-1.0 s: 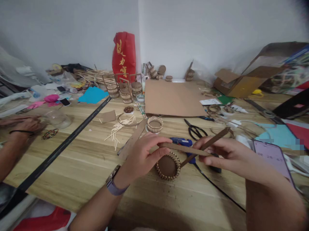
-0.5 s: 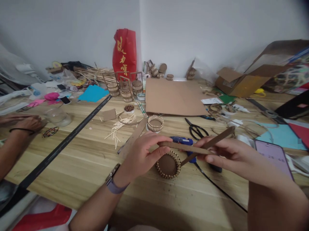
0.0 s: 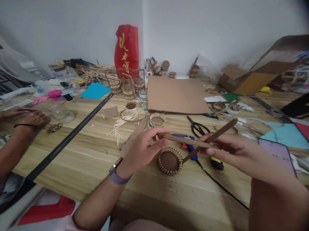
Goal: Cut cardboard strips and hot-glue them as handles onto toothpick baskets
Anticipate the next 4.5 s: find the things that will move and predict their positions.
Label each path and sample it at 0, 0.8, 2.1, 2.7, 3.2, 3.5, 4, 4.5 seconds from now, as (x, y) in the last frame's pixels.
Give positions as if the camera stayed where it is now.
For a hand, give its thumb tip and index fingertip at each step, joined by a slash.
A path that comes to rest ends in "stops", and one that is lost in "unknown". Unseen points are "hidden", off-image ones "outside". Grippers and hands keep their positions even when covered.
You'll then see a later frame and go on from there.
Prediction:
toothpick basket with cardboard handle strips: (170, 160) (171, 160) (167, 158) (166, 155) stops
left hand: (172, 140)/(172, 132) (172, 140)/(173, 135) (187, 124)/(188, 118) (191, 135)/(202, 134) (190, 135)/(199, 130) (190, 134)/(199, 129) (188, 133)/(197, 136) (192, 134)/(200, 135)
right hand: (204, 149)/(195, 143) (203, 146)/(194, 135) (194, 141)/(188, 136) (193, 141)/(188, 135) (198, 136)/(189, 132) (196, 136)/(185, 133) (195, 136)/(184, 132) (196, 138)/(186, 137)

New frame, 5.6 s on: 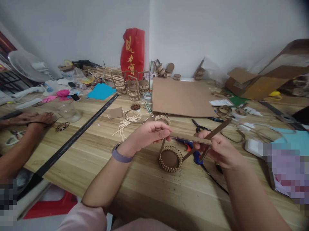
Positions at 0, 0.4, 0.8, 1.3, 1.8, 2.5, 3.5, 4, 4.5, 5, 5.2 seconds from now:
toothpick basket with cardboard handle strips: (171, 158) (171, 159) (172, 159) (172, 160) (174, 159) (175, 161) (175, 162) (175, 160) (173, 161) (172, 165) (172, 166)
left hand: (173, 132)/(172, 134) (173, 133)/(172, 135) (174, 133)/(177, 135) (203, 138)/(189, 145) (209, 150)/(194, 154) (211, 156)/(194, 159) (206, 159)/(200, 166) (204, 159)/(197, 163) (200, 152)/(199, 147) (200, 149)/(199, 149) (200, 149)/(199, 150)
right hand: (209, 142)/(198, 143) (209, 142)/(194, 142) (210, 142)/(194, 141) (208, 142)/(199, 140) (214, 152)/(210, 159) (216, 158)/(209, 165) (210, 157)/(208, 165) (207, 156)/(208, 164) (210, 153)/(209, 147) (202, 152)/(203, 148) (200, 152)/(201, 146)

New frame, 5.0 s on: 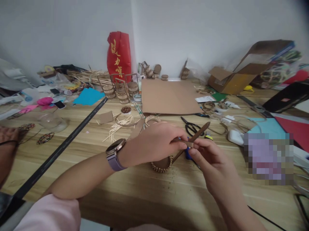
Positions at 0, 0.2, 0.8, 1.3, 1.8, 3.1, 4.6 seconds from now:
toothpick basket with cardboard handle strips: (162, 164) (162, 165) (161, 159) (164, 161) (165, 161) (164, 161) (151, 153)
left hand: (186, 145)/(185, 145) (186, 145)/(186, 146) (174, 126)/(177, 127) (161, 144)/(161, 145) (162, 145)/(163, 147) (148, 159)/(150, 155) (182, 164)/(185, 161)
right hand: (188, 148)/(189, 143) (187, 148)/(188, 142) (186, 146)/(187, 139) (187, 142)/(189, 135) (187, 145)/(187, 134) (187, 147)/(188, 146) (183, 162)/(181, 166)

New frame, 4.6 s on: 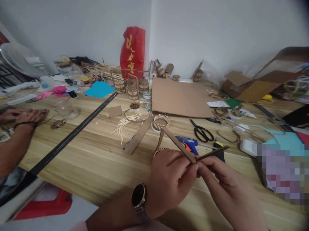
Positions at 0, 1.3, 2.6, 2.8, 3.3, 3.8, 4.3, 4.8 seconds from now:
toothpick basket with cardboard handle strips: (162, 151) (167, 143) (165, 153) (165, 153) (164, 152) (167, 155) (159, 153) (163, 150)
left hand: (196, 166)/(198, 163) (185, 170)/(193, 163) (190, 173)/(199, 167) (186, 171)/(197, 164) (189, 170)/(197, 163) (180, 155)/(184, 151) (156, 137)/(147, 126) (156, 143)/(147, 136)
right hand: (195, 164)/(192, 167) (192, 179)/(191, 178) (189, 179)/(181, 169) (199, 170)/(196, 163) (191, 163)/(185, 162) (184, 159)/(178, 153) (191, 156)/(186, 156) (210, 158)/(207, 160)

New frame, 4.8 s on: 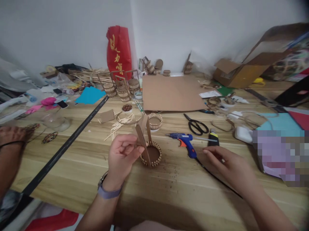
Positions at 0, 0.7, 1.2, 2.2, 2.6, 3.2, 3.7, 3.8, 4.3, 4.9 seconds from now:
toothpick basket with cardboard handle strips: (151, 153) (152, 159) (152, 156) (150, 151) stops
black scissors: (196, 125) (189, 124) (199, 118) (177, 164) (176, 165) (176, 165) (177, 163) (176, 163) (179, 160) (185, 133)
left hand: (143, 147)/(134, 140) (152, 156)/(143, 149) (153, 158)/(143, 149) (159, 161)/(143, 159) (159, 164)/(143, 160) (159, 162)/(143, 162) (159, 161)/(143, 163) (159, 162)/(144, 163) (160, 162)/(143, 164) (159, 160)/(147, 162)
right hand: (204, 152)/(202, 154) (192, 121)/(198, 126) (198, 123)/(197, 114) (179, 176)/(171, 153) (177, 175)/(172, 153) (181, 170)/(178, 156) (185, 165)/(181, 157) (185, 163)/(181, 156) (189, 160)/(182, 152) (185, 137)/(185, 132)

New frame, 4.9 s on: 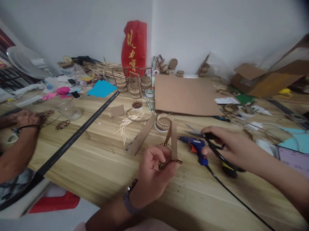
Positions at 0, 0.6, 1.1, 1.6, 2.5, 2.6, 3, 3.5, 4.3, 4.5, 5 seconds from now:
black scissors: (210, 140) (216, 173) (213, 175) (213, 173) (211, 174) (211, 174) (212, 175) (211, 176) (213, 128) (206, 126) (198, 126)
left hand: (177, 163)/(163, 163) (178, 165)/(165, 158) (181, 169)/(164, 159) (182, 170)/(165, 159) (181, 169)/(166, 162) (181, 169)/(166, 162) (169, 159)/(163, 155) (178, 170)/(170, 166) (175, 166)/(169, 163) (175, 169)/(170, 163) (178, 171)/(170, 154)
right hand: (202, 143)/(201, 138) (211, 184)/(203, 165) (209, 186)/(202, 167) (205, 186)/(202, 168) (208, 194)/(200, 171) (209, 194)/(202, 173) (209, 192)/(202, 172) (208, 196)/(207, 179) (206, 132)/(208, 130) (205, 124)/(204, 125) (199, 126)/(197, 124)

